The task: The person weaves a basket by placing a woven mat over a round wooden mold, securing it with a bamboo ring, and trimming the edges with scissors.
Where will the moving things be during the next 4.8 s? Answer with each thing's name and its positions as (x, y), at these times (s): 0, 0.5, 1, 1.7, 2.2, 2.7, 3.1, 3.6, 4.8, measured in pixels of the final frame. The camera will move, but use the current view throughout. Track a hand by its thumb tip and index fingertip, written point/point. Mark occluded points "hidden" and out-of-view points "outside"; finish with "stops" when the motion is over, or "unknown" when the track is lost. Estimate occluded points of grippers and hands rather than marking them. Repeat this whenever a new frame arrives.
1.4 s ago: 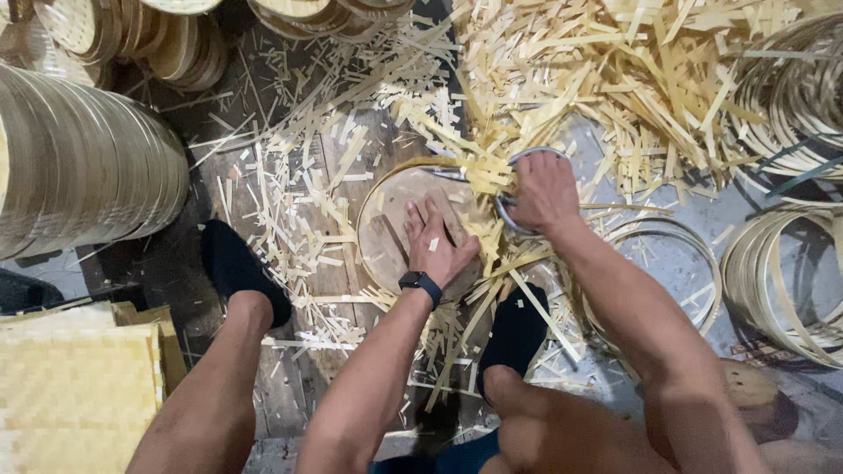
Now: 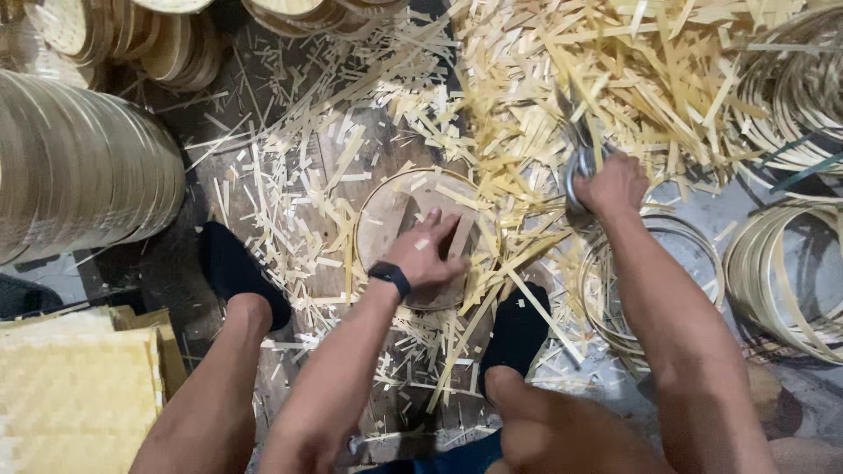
round wooden mold with handle: (419, 238) (432, 253) (432, 253) (420, 253) (420, 250) (426, 236) (427, 223) (480, 211) (457, 217)
round woven basket with bamboo rim: (419, 238) (432, 252) (434, 254) (421, 253) (420, 252) (425, 239) (427, 226) (463, 203) (364, 217)
left hand: (460, 265)/(450, 214) (453, 186)/(447, 183) (452, 189)/(443, 186) (368, 228)/(359, 228) (368, 279)/(366, 291) (368, 276)/(372, 275) (406, 283)/(409, 287) (414, 265)/(413, 227) (262, 193)/(279, 198)
right hand: (573, 171)/(613, 165) (487, 237)/(495, 238) (491, 234)/(498, 232) (580, 214)/(585, 199) (491, 266)/(498, 267) (492, 264)/(496, 260) (484, 262)/(491, 254) (510, 236)/(476, 217) (497, 236)/(468, 226)

